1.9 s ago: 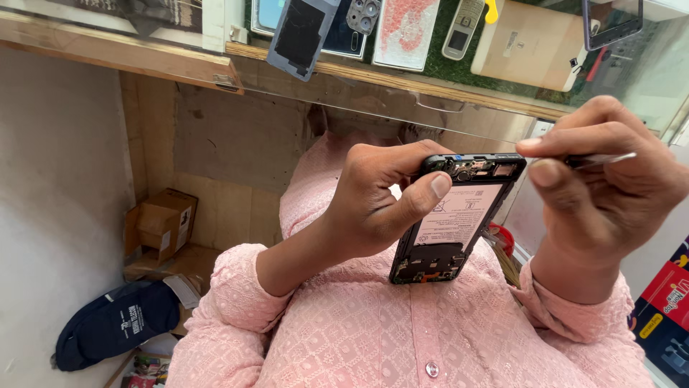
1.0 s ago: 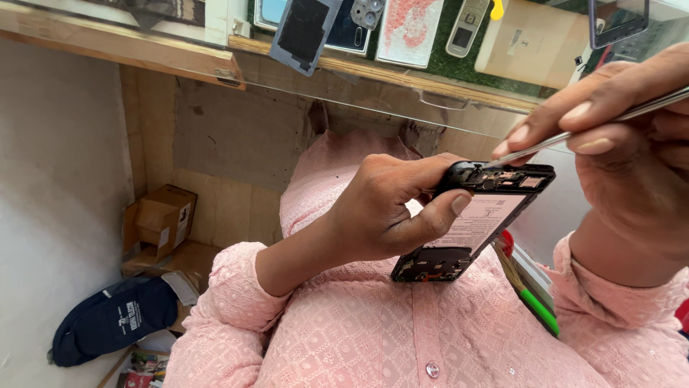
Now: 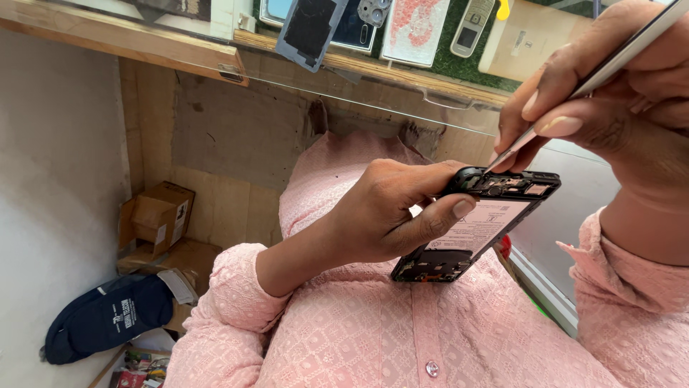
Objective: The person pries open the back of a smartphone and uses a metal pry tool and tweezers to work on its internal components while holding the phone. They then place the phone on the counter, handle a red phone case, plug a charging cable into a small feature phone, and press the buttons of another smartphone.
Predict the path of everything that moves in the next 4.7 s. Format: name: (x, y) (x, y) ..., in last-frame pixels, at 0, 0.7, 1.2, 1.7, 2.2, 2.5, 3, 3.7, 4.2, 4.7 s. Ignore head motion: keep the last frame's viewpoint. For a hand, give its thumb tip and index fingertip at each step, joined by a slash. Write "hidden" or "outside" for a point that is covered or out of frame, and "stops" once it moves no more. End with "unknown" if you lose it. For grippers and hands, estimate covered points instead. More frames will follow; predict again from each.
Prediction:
black smartphone with exposed battery: (474, 225) (474, 221) (468, 208) (469, 209) (463, 210) (465, 207) stops
metal tweezers: (592, 82) (591, 76) (667, 188) (568, 187) (560, 188) (559, 192) (563, 199) (556, 192) (557, 188) (561, 179)
left hand: (469, 203)/(486, 184) (463, 191)/(483, 175) (453, 172)/(468, 179) (468, 177)/(477, 176) (464, 163)/(454, 189) (466, 160)/(447, 189) (475, 155)/(455, 187) (472, 154)/(466, 176) (472, 152)/(470, 173) (482, 171)/(469, 182)
right hand: (557, 112)/(551, 90) (563, 93)/(557, 74) (589, 156)/(571, 140) (517, 171)/(534, 153) (529, 151)/(515, 154) (518, 166)/(522, 152) (504, 174)/(522, 154) (498, 171)/(512, 146) (500, 160)/(516, 135) (504, 157)/(528, 140)

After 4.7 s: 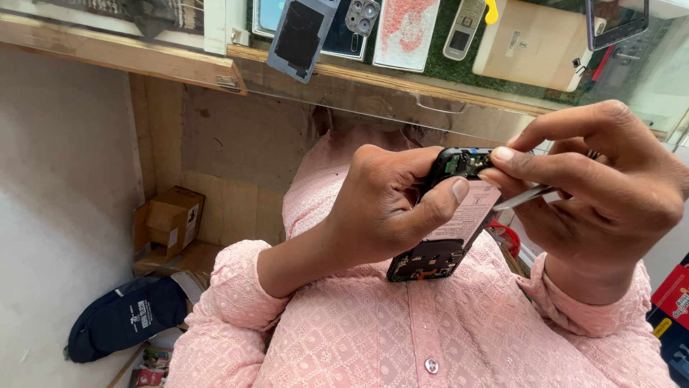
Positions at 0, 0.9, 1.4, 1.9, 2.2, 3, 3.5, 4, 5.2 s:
black smartphone with exposed battery: (451, 214) (454, 216) (462, 220) (462, 224) (454, 224) (446, 214) stops
metal tweezers: (541, 190) (553, 184) (572, 190) (556, 207) (530, 209) (533, 144) (527, 149) (522, 157) (529, 150)
left hand: (462, 183)/(452, 192) (464, 184)/(468, 185) (466, 201)/(460, 212) (459, 194)/(469, 184) (458, 185)/(463, 179) (447, 158)/(446, 166) (446, 161)/(441, 170) (442, 156)/(437, 168) (435, 158)/(437, 168)
right hand: (486, 167)/(507, 151) (491, 171)/(513, 152) (493, 180)/(522, 168) (474, 188)/(499, 170) (480, 196)/(492, 170) (472, 151)/(477, 147) (467, 150)/(475, 153) (463, 164)/(476, 140) (473, 155)/(474, 136)

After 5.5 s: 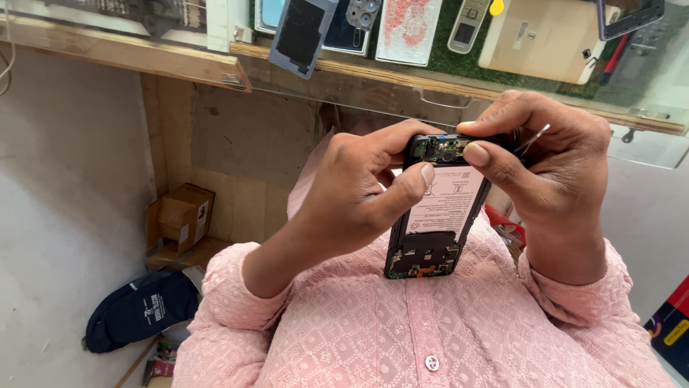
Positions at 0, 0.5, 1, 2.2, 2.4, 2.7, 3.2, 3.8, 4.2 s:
metal tweezers: (527, 144) (515, 147) (519, 151) (531, 168) (531, 172) (530, 181) (532, 189) (540, 191) (535, 185)
left hand: (430, 169)/(445, 150) (433, 171)/(449, 146) (436, 169)/(447, 153) (440, 174)/(448, 164) (444, 169)/(445, 166) (437, 174)/(439, 161) (440, 172)/(438, 155) (444, 172)/(439, 161) (441, 167)/(437, 161)
right hand: (469, 148)/(473, 129) (461, 157)/(477, 125) (447, 153)/(459, 125) (463, 161)/(462, 134) (467, 158)/(461, 135) (464, 164)/(461, 141) (477, 165)/(464, 148) (476, 161)/(474, 152) (471, 159)/(468, 146)

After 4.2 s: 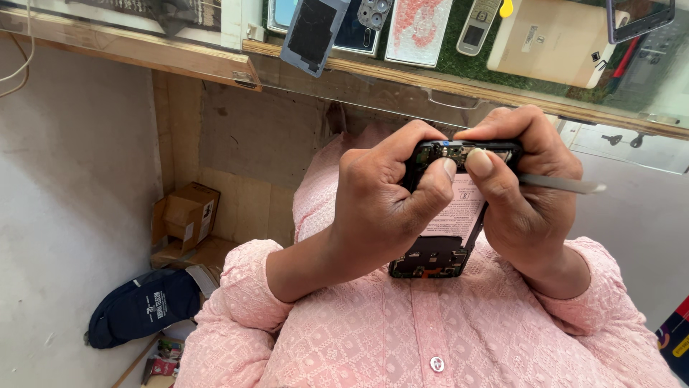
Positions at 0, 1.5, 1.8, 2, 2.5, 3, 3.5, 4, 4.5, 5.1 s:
black smartphone with exposed battery: (450, 209) (450, 206) (449, 206) (448, 204) (455, 205) (457, 214) (455, 221) (457, 227) (465, 234) (469, 233)
metal tweezers: (545, 182) (535, 174) (543, 181) (526, 235) (491, 249) (590, 204) (553, 197) (566, 197) (583, 189) (596, 199)
left hand: (451, 162)/(446, 158) (428, 164)/(454, 153) (426, 165)/(450, 162) (426, 161)/(455, 157) (441, 163)/(461, 162) (447, 179)/(463, 169) (446, 188)/(447, 199) (446, 197)/(435, 212) (464, 206)/(440, 216) (465, 201)/(437, 216)
right hand: (481, 156)/(478, 143) (470, 149)/(476, 127) (475, 156)/(481, 139) (465, 192)/(465, 187) (443, 228)/(445, 218) (523, 164)/(549, 135) (475, 179)/(481, 151) (474, 194)/(475, 169) (490, 196)/(477, 182) (491, 193)/(482, 179)

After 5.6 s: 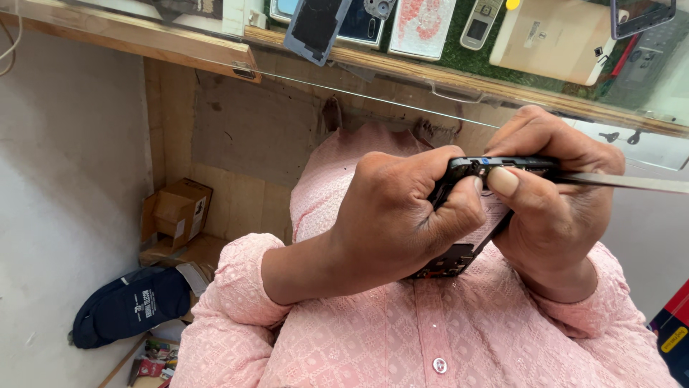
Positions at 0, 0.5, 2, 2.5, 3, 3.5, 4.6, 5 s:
black smartphone with exposed battery: (478, 218) (465, 210) (468, 213) (468, 207) (473, 196) (489, 179) (518, 155) (517, 164)
metal tweezers: (607, 180) (604, 164) (561, 216) (566, 200) (605, 179) (614, 50) outside outside
left hand: (479, 183)/(447, 202) (469, 172)/(448, 179) (471, 180)/(489, 145) (470, 173)/(484, 140) (468, 164)/(473, 138) (489, 146)/(496, 132) (523, 117)/(519, 121) (523, 125)/(520, 126)
right hand: (506, 175)/(493, 165) (511, 157)/(493, 144) (505, 166)/(504, 145) (500, 152)/(503, 133) (527, 155)/(526, 134) (618, 74)/(582, 65) outside/(575, 29) (570, 8)/(535, 45)

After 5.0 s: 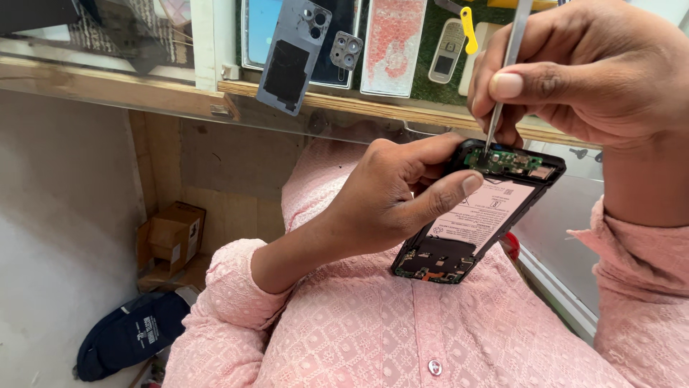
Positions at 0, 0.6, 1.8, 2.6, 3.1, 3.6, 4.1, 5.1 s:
black smartphone with exposed battery: (476, 212) (471, 212) (464, 219) (463, 221) (464, 226) (466, 226) (468, 227) (470, 234)
metal tweezers: (509, 63) (646, 107) (543, 214) (536, 218) (534, 227) (541, 229) (555, 221) (570, 225)
left hand: (477, 181)/(477, 175) (466, 180)/(455, 184) (464, 190)/(458, 182) (460, 192)/(459, 184) (465, 196)/(458, 194) (467, 198)/(459, 197) (472, 198)/(460, 197) (475, 212)/(478, 191)
right hand: (508, 78)/(484, 104) (638, 108)/(592, 116) (498, 167)/(512, 151) (495, 179)/(504, 164) (483, 194)/(496, 176) (498, 179)/(508, 169) (495, 179)/(514, 167) (504, 191)/(520, 170)

